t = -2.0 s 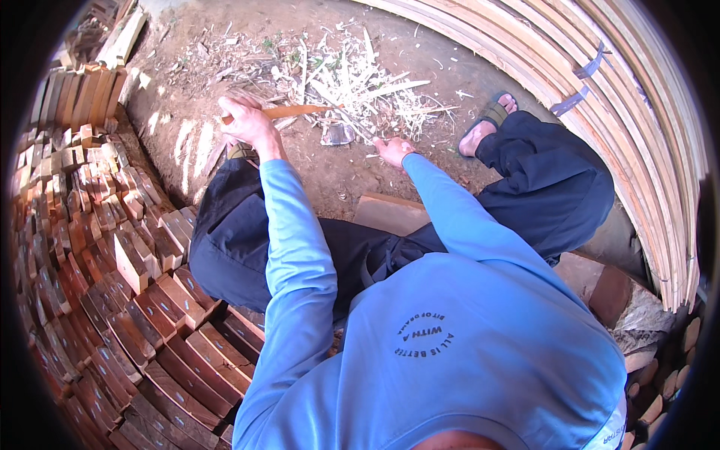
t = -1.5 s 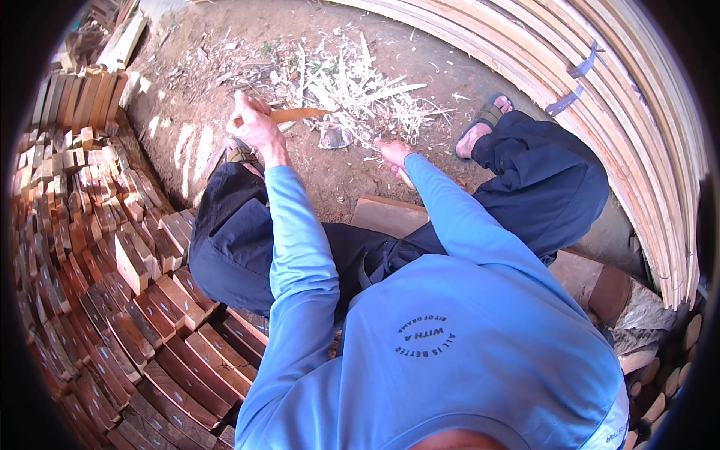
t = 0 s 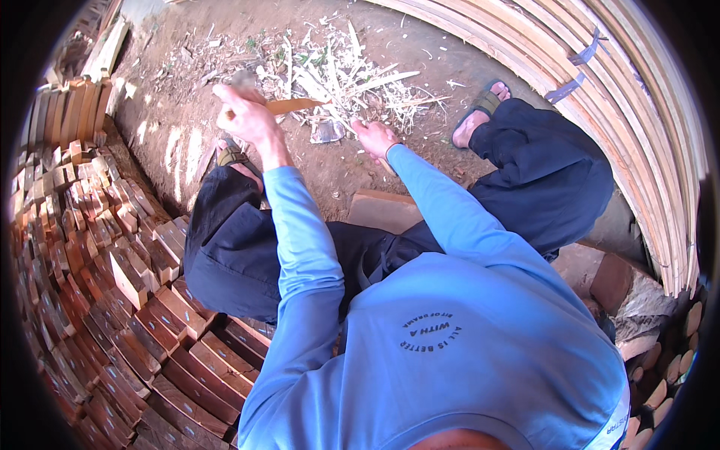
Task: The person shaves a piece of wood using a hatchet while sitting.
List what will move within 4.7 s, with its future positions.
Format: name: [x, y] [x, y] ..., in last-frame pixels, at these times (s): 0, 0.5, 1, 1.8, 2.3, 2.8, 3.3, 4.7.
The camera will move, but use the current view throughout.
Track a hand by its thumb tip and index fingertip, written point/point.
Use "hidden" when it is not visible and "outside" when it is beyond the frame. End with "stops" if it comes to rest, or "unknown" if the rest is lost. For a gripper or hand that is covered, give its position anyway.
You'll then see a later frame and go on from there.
tapered wooden stick: [277, 107] [135, 98] [249, 104] [235, 113] [235, 114] [238, 116] [245, 109] [243, 116]
machete with wooden handle: [349, 124] [375, 105] [381, 113] [344, 123] [333, 116] [340, 110] [336, 111] [336, 120]
right hand: [354, 120]/[369, 147] [372, 103]/[375, 128] [382, 114]/[388, 138] [351, 130]/[369, 153] [346, 128]/[354, 146] [351, 114]/[364, 142] [350, 125]/[367, 148] [350, 132]/[365, 143]

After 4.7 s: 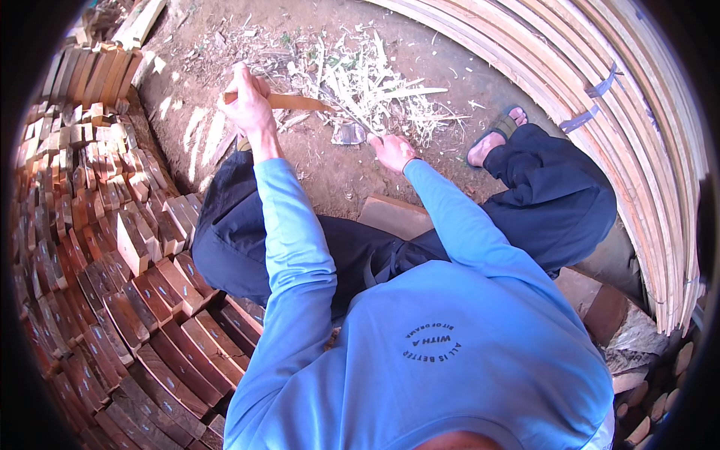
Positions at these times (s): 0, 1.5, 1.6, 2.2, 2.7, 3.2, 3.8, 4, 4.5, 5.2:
tapered wooden stick: [279, 101] [280, 100] [282, 102] [276, 107] [279, 104] [276, 108] [262, 92] [268, 94] [297, 93] [294, 93]
machete with wooden handle: [361, 124] [367, 125] [374, 133] [362, 125] [366, 120] [367, 121] [363, 132] [361, 128] [379, 107] [382, 127]
left hand: [241, 66]/[252, 93] [238, 69]/[251, 95] [239, 67]/[252, 93] [231, 75]/[244, 98] [233, 74]/[249, 96] [229, 78]/[245, 100] [224, 50]/[234, 88] [224, 55]/[237, 92] [260, 61]/[268, 91] [260, 63]/[267, 91]
right hand: [372, 137]/[385, 150] [378, 141]/[390, 152] [382, 143]/[396, 155] [376, 137]/[391, 160] [378, 133]/[378, 157] [378, 135]/[384, 159] [371, 142]/[385, 168] [370, 139]/[383, 166] [385, 115]/[389, 146] [392, 134]/[398, 157]

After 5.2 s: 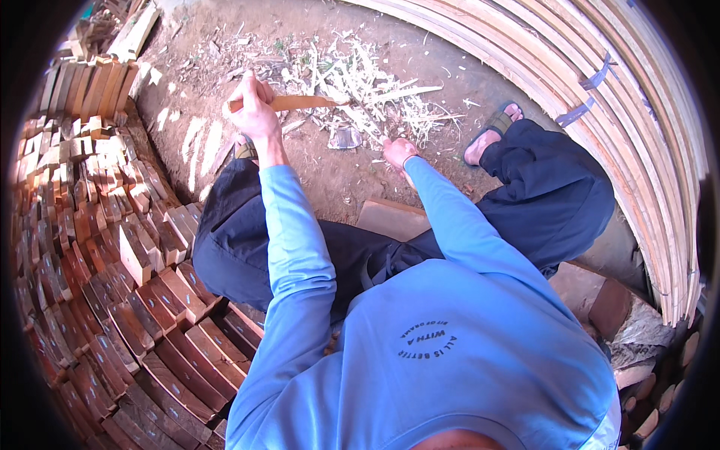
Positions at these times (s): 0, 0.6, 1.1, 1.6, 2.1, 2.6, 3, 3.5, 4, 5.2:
tapered wooden stick: [283, 102] [287, 103] [284, 106] [284, 112] [282, 112] [282, 111] [283, 110] [266, 99] [274, 98] [274, 100]
machete with wooden handle: [376, 130] [368, 125] [370, 134] [373, 134] [369, 132] [368, 133] [369, 132] [363, 128] [360, 128] [355, 127]
left hand: [248, 75]/[257, 102] [247, 75]/[257, 103] [243, 78]/[254, 103] [236, 88]/[248, 112] [231, 90]/[243, 113] [232, 89]/[245, 110] [234, 90]/[247, 110] [215, 76]/[226, 109] [235, 65]/[244, 96] [235, 69]/[243, 102]
right hand: [386, 137]/[393, 159] [377, 137]/[387, 153] [380, 144]/[392, 156] [386, 142]/[396, 159] [379, 143]/[390, 154] [376, 146]/[388, 151] [379, 149]/[392, 154] [370, 138]/[383, 160] [370, 142]/[379, 165] [366, 144]/[376, 166]

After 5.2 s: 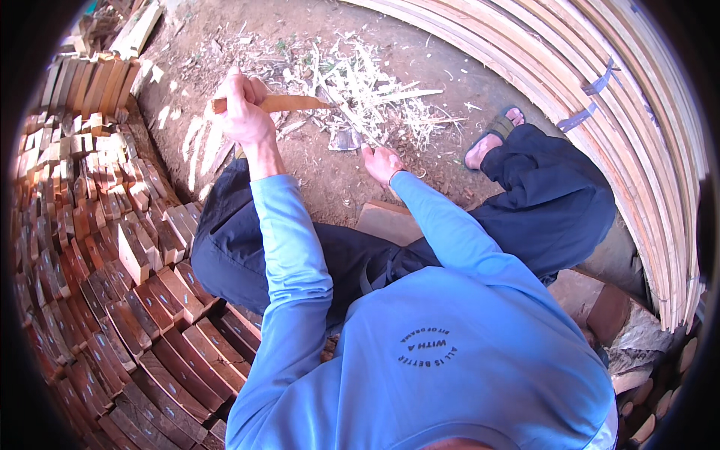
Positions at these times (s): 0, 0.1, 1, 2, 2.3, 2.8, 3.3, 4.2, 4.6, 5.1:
tapered wooden stick: [273, 103] [275, 103] [279, 97] [276, 100] [274, 95] [271, 91] [266, 96] [283, 80] [279, 83] [272, 90]
machete with wooden handle: [356, 130] [356, 129] [354, 125] [354, 134] [352, 120] [348, 117] [362, 97] [366, 131] [362, 130] [368, 124]
left hand: [235, 71]/[242, 105] [239, 71]/[248, 102] [243, 60]/[251, 92] [242, 67]/[256, 98] [238, 60]/[249, 91] [238, 57]/[249, 85] [227, 64]/[239, 92] [246, 44]/[252, 68] [243, 49]/[250, 70] [231, 60]/[240, 81]
right hand: [366, 147]/[376, 170] [366, 144]/[375, 167] [360, 134]/[368, 148] [361, 148]/[373, 165] [362, 130]/[368, 154] [359, 129]/[366, 152] [369, 115]/[372, 138] [375, 141]/[386, 154] [371, 138]/[382, 149] [375, 132]/[381, 153]

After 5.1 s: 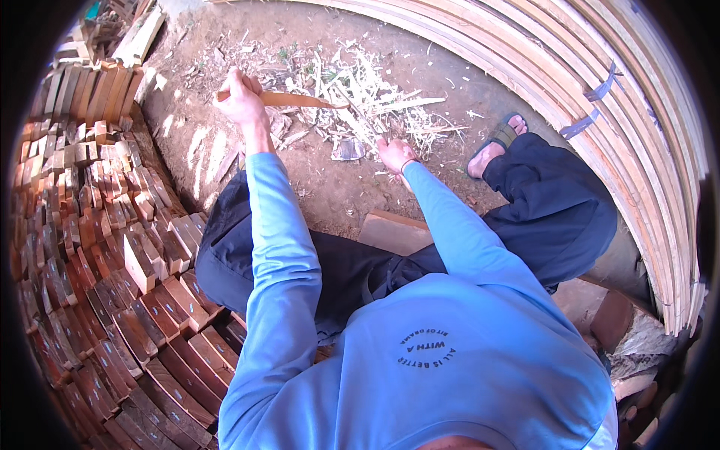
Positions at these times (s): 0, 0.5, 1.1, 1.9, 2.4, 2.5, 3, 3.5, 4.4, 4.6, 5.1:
tapered wooden stick: [276, 99] [266, 103] [269, 108] [275, 100] [272, 103] [280, 97] [279, 98] [285, 106] [290, 105] stops
machete with wooden handle: [372, 132] [364, 135] [356, 141] [382, 129] [362, 113] [368, 129] [368, 125] [366, 114] [372, 131] [360, 118] [372, 138]
left hand: [234, 68]/[243, 90] [211, 77]/[222, 102] [221, 78]/[231, 108] [244, 58]/[259, 82] [243, 63]/[258, 87] [257, 59]/[267, 82] [259, 61]/[251, 88] [262, 83]/[262, 102] [273, 79]/[269, 100] [271, 83]/[265, 104] [275, 78]/[273, 97]
right hand: [379, 140]/[386, 161] [372, 143]/[380, 164] [361, 150]/[372, 170] [387, 134]/[394, 158] [379, 126]/[383, 154] [376, 137]/[388, 160] [377, 132]/[389, 157] [377, 129]/[390, 157] [379, 133]/[391, 159] [373, 131]/[385, 159] [381, 139]/[396, 162]

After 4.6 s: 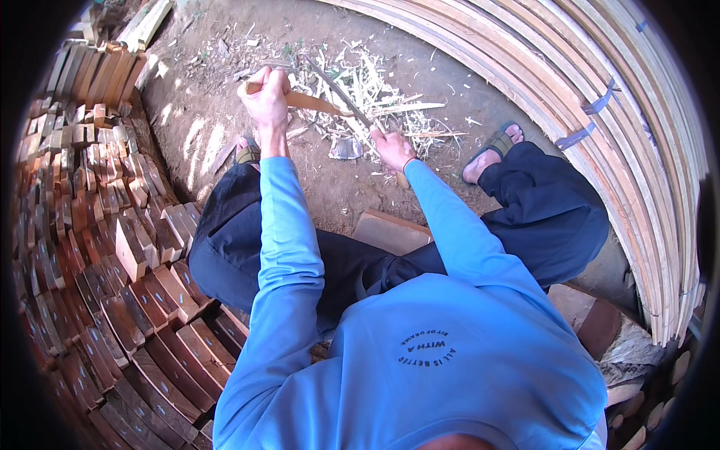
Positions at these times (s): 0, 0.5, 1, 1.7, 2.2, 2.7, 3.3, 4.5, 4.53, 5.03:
tapered wooden stick: [295, 99] [298, 99] [295, 97] [294, 100] [291, 102] [296, 102] [304, 98] [290, 92] [288, 92] [280, 91]
machete with wooden handle: [361, 117] [371, 138] [376, 125] [389, 139] [372, 116] [366, 123] [382, 132] [387, 127] [385, 126] [378, 125]
left hand: [279, 75]/[272, 95] [283, 70]/[280, 89] [279, 69]/[272, 90] [278, 72]/[271, 93] [273, 74]/[272, 93] [276, 72]/[271, 92] [283, 71]/[276, 79] [293, 65]/[297, 78] [292, 64]/[296, 78] [277, 63]/[283, 85]
right hand: [373, 131]/[383, 159] [380, 139]/[394, 163] [381, 135]/[395, 155] [394, 143]/[408, 169] [382, 125]/[382, 152] [376, 129]/[380, 156] [387, 142]/[390, 164] [393, 137]/[396, 160] [393, 137]/[396, 160] [386, 136]/[393, 162]

